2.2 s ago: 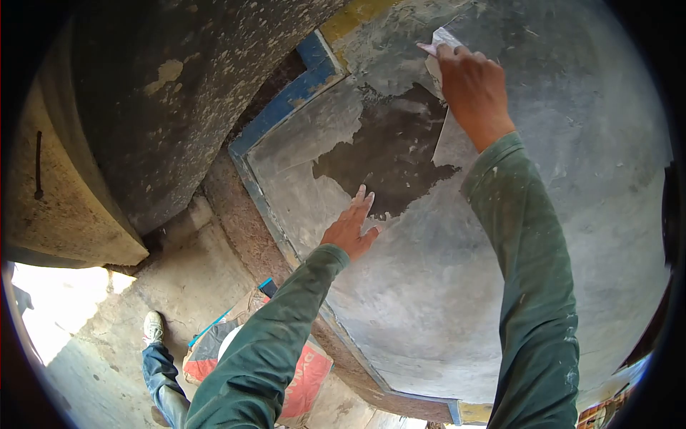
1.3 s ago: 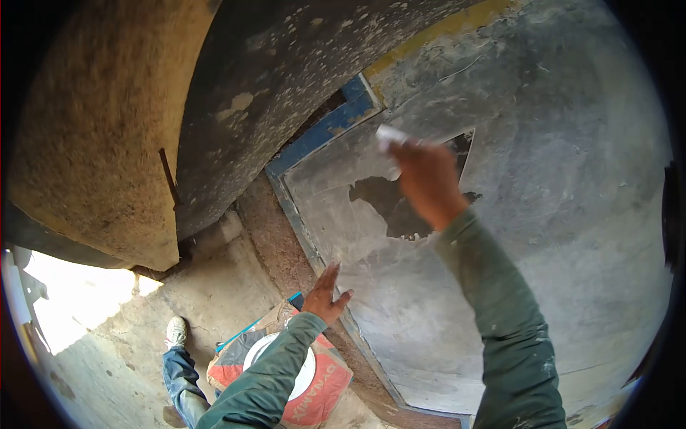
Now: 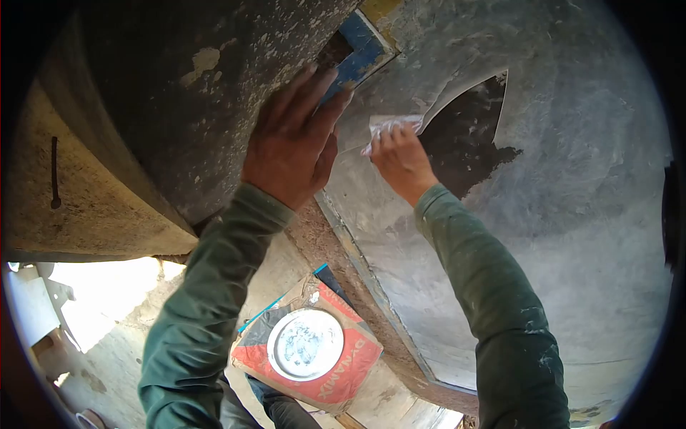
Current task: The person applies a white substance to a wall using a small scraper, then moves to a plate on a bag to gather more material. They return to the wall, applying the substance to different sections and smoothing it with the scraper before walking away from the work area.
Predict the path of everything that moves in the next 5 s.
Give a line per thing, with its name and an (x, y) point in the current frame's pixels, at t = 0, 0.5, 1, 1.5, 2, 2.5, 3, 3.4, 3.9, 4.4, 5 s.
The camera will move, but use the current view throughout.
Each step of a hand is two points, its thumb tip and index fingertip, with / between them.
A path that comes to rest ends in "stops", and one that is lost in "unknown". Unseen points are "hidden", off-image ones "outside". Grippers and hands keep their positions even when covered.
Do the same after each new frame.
small red plastic scraper: (392, 125) (528, 32) (427, 108) (382, 144) (379, 202) (375, 157) (391, 136) (439, 213) (474, 156) (477, 149) (550, 154)
left hand: (326, 127)/(346, 81) (283, 96)/(305, 63) (282, 100)/(302, 62) (280, 98)/(299, 64) (285, 104)/(297, 67) (281, 106)/(294, 72) (284, 107)/(297, 72) (279, 105)/(301, 71) (277, 105)/(297, 72) (282, 103)/(295, 75) (277, 107)/(297, 75)
right hand: (382, 149)/(385, 140) (541, 59)/(527, 39) (427, 133)/(425, 114) (370, 166)/(376, 158) (371, 223)/(374, 218) (369, 186)/(373, 179) (387, 166)/(391, 164) (435, 240)/(433, 233) (469, 182)/(463, 160) (482, 176)/(472, 150) (545, 186)/(546, 151)

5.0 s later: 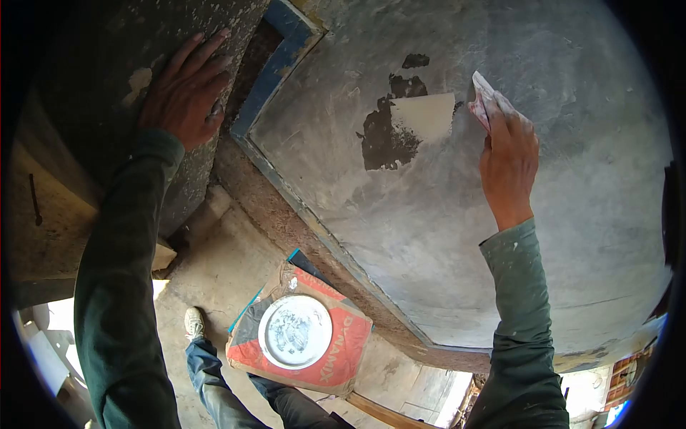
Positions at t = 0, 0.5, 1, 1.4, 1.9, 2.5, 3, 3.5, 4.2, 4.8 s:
small red plastic scraper: (488, 99) (386, 172) (449, 110) (463, 140) (399, 156) (433, 63) (363, 165) (406, 71) (402, 67) (370, 64)
left hand: (212, 107)/(225, 73) (212, 107)/(226, 74) (215, 105)/(226, 73) (214, 109)/(224, 74) (213, 106)/(224, 76) (212, 111)/(220, 81) (214, 111)/(219, 82) (212, 115)/(220, 81) (214, 110)/(220, 83) (213, 116)/(218, 87)
right hand: (488, 132)/(482, 96) (383, 197)/(379, 174) (452, 141)/(441, 114) (465, 176)/(457, 143) (396, 183)/(394, 156) (444, 93)/(433, 67) (359, 186)/(353, 167) (416, 101)/(400, 82) (409, 91)/(401, 69) (385, 88)/(373, 73)

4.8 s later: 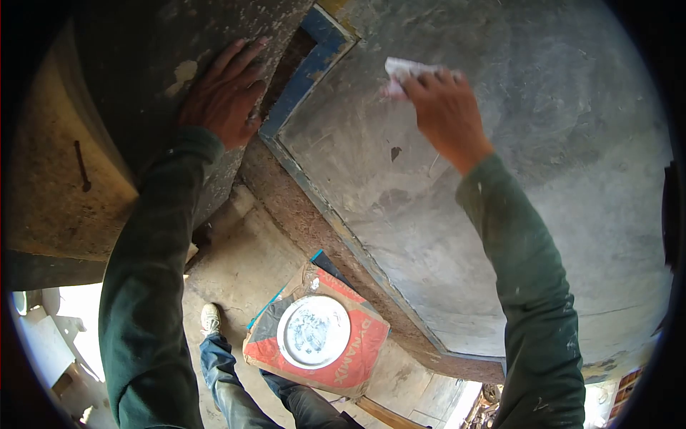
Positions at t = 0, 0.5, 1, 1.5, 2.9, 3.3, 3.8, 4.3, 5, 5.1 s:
small red plastic scraper: (405, 73) (384, 158) (388, 199) (431, 191) (377, 197) (379, 194) (424, 178) (355, 194) (392, 206) (380, 220)
left hand: (254, 113)/(260, 86) (253, 110)/(257, 86) (250, 112)/(257, 86) (249, 111)/(261, 83) (249, 119)/(252, 84) (251, 118)/(265, 95) (255, 311)/(248, 298) (201, 337)/(195, 326) (240, 324)/(231, 310) (242, 324)/(234, 313)
right hand: (418, 95)/(408, 81) (386, 178)/(376, 165) (381, 216)/(383, 209) (429, 215)/(423, 194) (376, 215)/(369, 196) (371, 216)/(369, 202) (424, 199)/(419, 178) (350, 216)/(348, 203) (391, 224)/(388, 203) (379, 239)/(376, 221)

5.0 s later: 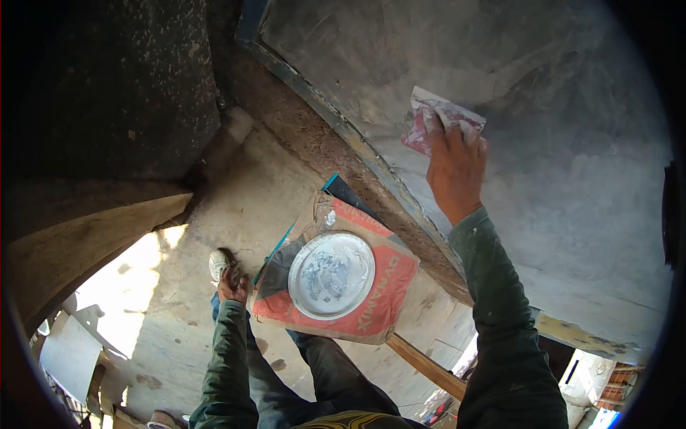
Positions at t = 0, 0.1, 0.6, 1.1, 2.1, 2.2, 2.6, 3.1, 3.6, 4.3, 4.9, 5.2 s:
small red plastic scraper: (439, 119) (419, 138) (420, 268) (405, 300) (399, 305) (399, 306) (392, 315) (422, 292) (417, 270) (416, 279) (399, 322) (403, 351)
round white plate: (331, 276) (331, 276) (331, 276) (323, 275) (302, 267) (302, 266) (295, 262) (284, 263) (282, 264) (282, 269) (279, 266) (304, 279)
small table covered with red Dynamix cement bag: (385, 284) (385, 284) (385, 284) (386, 289) (376, 290) (376, 290) (367, 295) (364, 296) (359, 293) (357, 298) (357, 321) (373, 340)
left hand: (244, 279)/(233, 263) (246, 279)/(236, 266) (271, 269)/(257, 257) (277, 248)/(274, 236) (257, 217)/(254, 209) (261, 217)/(258, 209) (273, 217)/(260, 206) (229, 269)/(221, 270) (241, 262)/(231, 253) (242, 262)/(233, 251) (270, 229)/(265, 218) (328, 235)/(316, 227)
right hand: (437, 147)/(433, 115) (417, 166)/(411, 139) (421, 277)/(419, 271) (410, 309)/(408, 305) (404, 311)/(400, 308) (404, 312)/(400, 310) (395, 321)/(391, 317) (424, 299)/(422, 294) (419, 280)/(415, 273) (418, 288)/(413, 281) (402, 328)/(396, 323) (407, 357)/(401, 352)

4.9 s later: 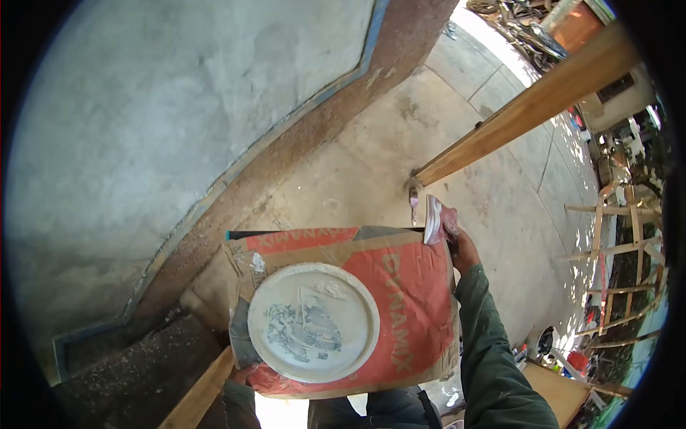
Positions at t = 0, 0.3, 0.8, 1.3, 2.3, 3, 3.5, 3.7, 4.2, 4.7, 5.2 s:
small red plastic scraper: (439, 220) (484, 244) (559, 256) (585, 255) (560, 96) (491, 13) outside outside outside (389, 5) (373, 27)
round white plate: (313, 322) (329, 313) (430, 272) (493, 239) (501, 97) (458, 41) (440, 32) (434, 33) (430, 37) (436, 45) (424, 60)
small table covered with red Dynamix cement bag: (388, 309) (414, 323) (517, 293) (552, 273) (544, 107) (488, 35) (449, 14) (439, 14) (420, 17) (419, 25) (406, 43)
left hand: (252, 365)/(249, 354) (250, 344)/(251, 335) (385, 275)/(362, 276) (471, 207)/(452, 215) (487, 70)/(475, 76) (445, 37)/(437, 40) (449, 32)/(443, 37) (440, 28)/(434, 33) (437, 24)/(431, 29) (465, 51)/(462, 59) (453, 66)/(452, 75)
right hand: (450, 225)/(439, 221) (495, 248)/(485, 244) (564, 263)/(558, 258) (587, 266)/(583, 263) (565, 101)/(561, 100) (496, 14)/(492, 15) outside outside outside (390, 3)/(389, 5) (375, 24)/(373, 28)

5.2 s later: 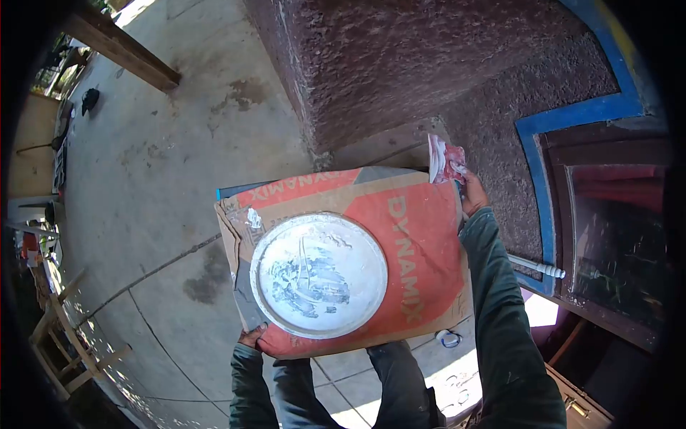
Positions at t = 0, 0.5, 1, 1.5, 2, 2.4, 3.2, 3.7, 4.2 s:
small red plastic scraper: (446, 160) (431, 138) (447, 126) (339, 254) (314, 252) (313, 248) (326, 317) hidden hidden
small table covered with red Dynamix cement bag: (394, 257) (390, 240) (388, 241) (396, 231) stops
left hand: (263, 328)/(254, 312) (269, 330)/(259, 315) (270, 329)/(264, 317) (247, 339)/(238, 329) (287, 324)/(262, 307) (287, 323)/(262, 303) (231, 333)/(214, 309) unknown
right hand: (456, 167)/(446, 164) (446, 140)/(435, 141) (459, 133)/(449, 132) (361, 271)/(341, 251) (333, 267)/(315, 248) (333, 263)/(314, 243) (346, 329)/(345, 304) unknown

